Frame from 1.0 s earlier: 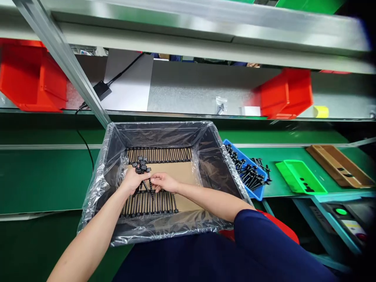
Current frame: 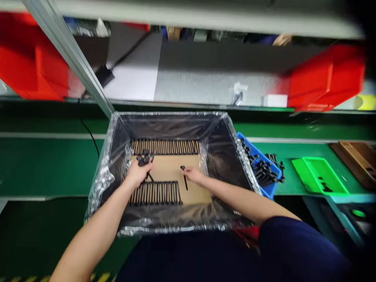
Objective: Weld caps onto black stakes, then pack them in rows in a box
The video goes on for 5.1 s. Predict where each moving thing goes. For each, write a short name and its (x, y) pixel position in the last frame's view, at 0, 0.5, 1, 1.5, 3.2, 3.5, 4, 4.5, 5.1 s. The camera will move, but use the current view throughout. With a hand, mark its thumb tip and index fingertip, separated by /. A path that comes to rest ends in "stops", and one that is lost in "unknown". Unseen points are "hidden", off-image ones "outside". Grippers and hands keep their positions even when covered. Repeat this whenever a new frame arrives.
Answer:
bunch of black capped stakes: (145, 162) (145, 162) (146, 162) (147, 165) (148, 166) (148, 166) (147, 166) (150, 168) (149, 169)
black capped stake: (184, 177) (185, 194) (183, 193) (181, 196) hidden hidden hidden hidden hidden
black capped stake: hidden hidden hidden hidden (185, 194) (190, 184) (188, 188) (185, 195) (185, 195)
left hand: (155, 166)/(152, 164) (154, 165)/(151, 163) (154, 166)/(152, 163) (157, 169)/(154, 166) (157, 169)/(155, 164) (158, 169)/(155, 165) (157, 170)/(154, 166) (162, 171)/(157, 167) (163, 171)/(159, 169)
right hand: (180, 175)/(186, 176) (179, 190)/(183, 189) (178, 189)/(181, 187) (173, 179)/(175, 179) (181, 192)/(184, 193) (191, 187)/(189, 189) unknown

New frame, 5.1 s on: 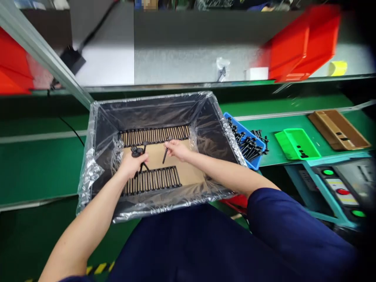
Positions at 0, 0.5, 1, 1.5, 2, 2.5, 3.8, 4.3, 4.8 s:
bunch of black capped stakes: (139, 155) (138, 154) (139, 154) (146, 159) (141, 155) (141, 156) (145, 157) (147, 160) (151, 158)
black capped stake: (166, 151) (183, 171) (180, 176) (180, 176) (180, 176) hidden hidden hidden hidden
black capped stake: hidden hidden hidden (156, 155) (188, 169) (182, 176) (183, 177) hidden hidden
black capped stake: hidden hidden hidden hidden hidden hidden (173, 161) (178, 169) (184, 178)
left hand: (152, 155)/(148, 154) (150, 154)/(145, 152) (151, 156)/(146, 153) (158, 163)/(155, 160) (152, 159)/(150, 154) (152, 161)/(150, 154) (152, 162)/(150, 159) (153, 162)/(151, 157) (156, 165)/(152, 161)
right hand: (165, 144)/(167, 148) (176, 170)/(181, 168) (171, 161)/(174, 162) (152, 155)/(156, 156) (188, 173)/(189, 175) (185, 182)/(184, 182) (172, 166)/(175, 165) unknown

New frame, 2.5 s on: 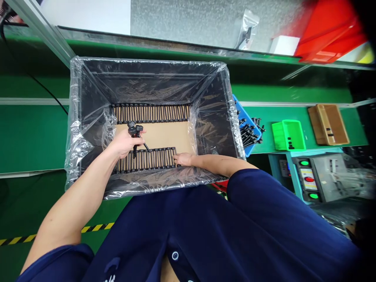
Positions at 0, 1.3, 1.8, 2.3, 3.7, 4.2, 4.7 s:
bunch of black capped stakes: (135, 134) (139, 135) (141, 139) (146, 137) hidden hidden hidden
black capped stake: hidden (168, 142) (173, 150) (178, 160) (178, 160) hidden hidden
left hand: (146, 141)/(145, 133) (147, 141)/(145, 139) (148, 142)/(146, 137) (152, 145)/(147, 140) (143, 129)/(143, 133) (144, 130)/(144, 133) (147, 131)/(145, 133)
right hand: (178, 162)/(177, 163) (167, 146)/(170, 146) unknown

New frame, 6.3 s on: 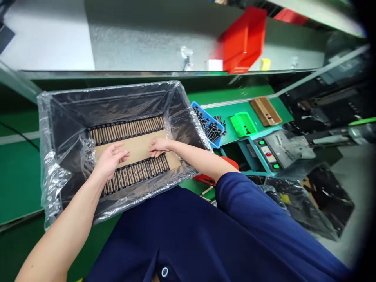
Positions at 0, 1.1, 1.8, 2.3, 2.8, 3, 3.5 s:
bunch of black capped stakes: hidden (199, 114) (198, 116) (204, 115) (219, 106) (222, 93) (140, 139)
left hand: (131, 151)/(125, 144) (128, 165)/(117, 165) (125, 166)/(117, 166) unknown
right hand: (149, 152)/(151, 154) (192, 110)/(201, 117) (194, 120)/(201, 120) (198, 119)/(204, 119) (211, 109)/(216, 108) (209, 99)/(212, 97) (138, 153)/(133, 147)

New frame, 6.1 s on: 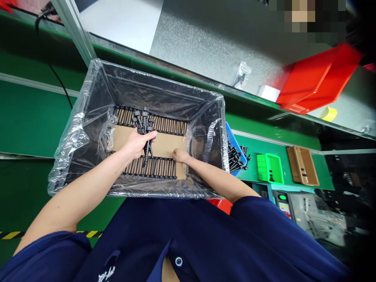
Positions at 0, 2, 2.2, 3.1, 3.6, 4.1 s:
black capped stake: hidden hidden hidden (184, 163) (182, 166) (181, 170)
left hand: (159, 131)/(152, 133) (159, 136)/(154, 136) (161, 139)/(156, 137) (159, 138)/(153, 138) (159, 141)/(153, 138) (159, 143)/(156, 140)
right hand: (168, 154)/(170, 155) (174, 157)/(176, 157) (167, 143)/(166, 145) (182, 167)/(181, 168) unknown

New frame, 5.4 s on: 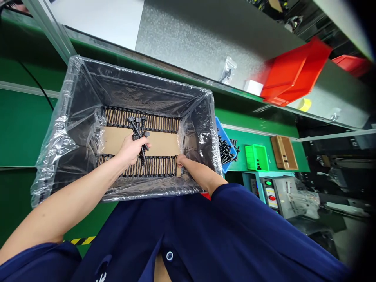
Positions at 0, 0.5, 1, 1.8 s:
black capped stake: hidden (147, 142) (160, 138) hidden

